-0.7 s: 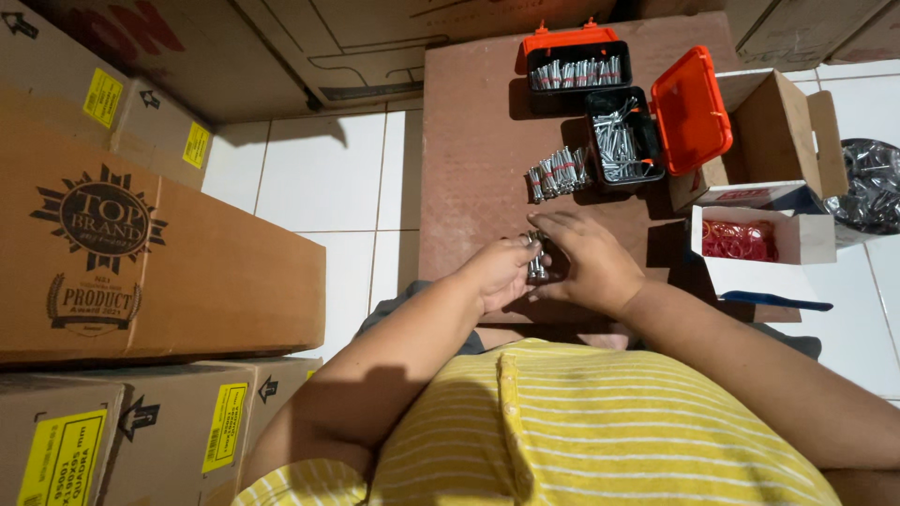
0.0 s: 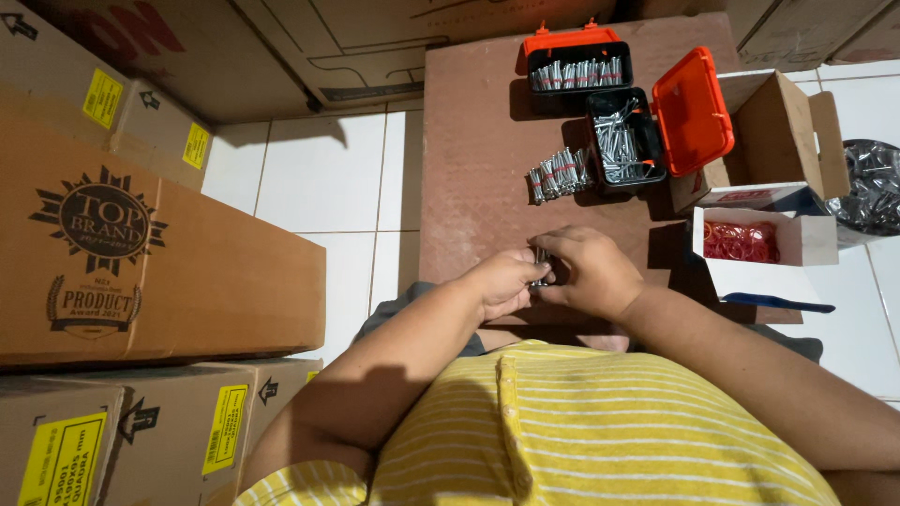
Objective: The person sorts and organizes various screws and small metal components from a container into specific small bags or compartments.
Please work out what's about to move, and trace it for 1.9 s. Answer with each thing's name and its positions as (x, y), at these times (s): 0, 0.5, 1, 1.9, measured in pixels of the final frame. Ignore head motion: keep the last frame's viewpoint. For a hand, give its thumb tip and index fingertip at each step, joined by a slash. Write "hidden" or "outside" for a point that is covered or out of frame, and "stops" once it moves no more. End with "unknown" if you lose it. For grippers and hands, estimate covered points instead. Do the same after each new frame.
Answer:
left hand: (552, 265)/(548, 264) (556, 299)/(559, 257) (567, 282)/(559, 245) (550, 265)/(549, 272)
right hand: (539, 292)/(532, 241) (540, 285)/(536, 272) (546, 271)/(546, 262) (551, 244)/(548, 233)

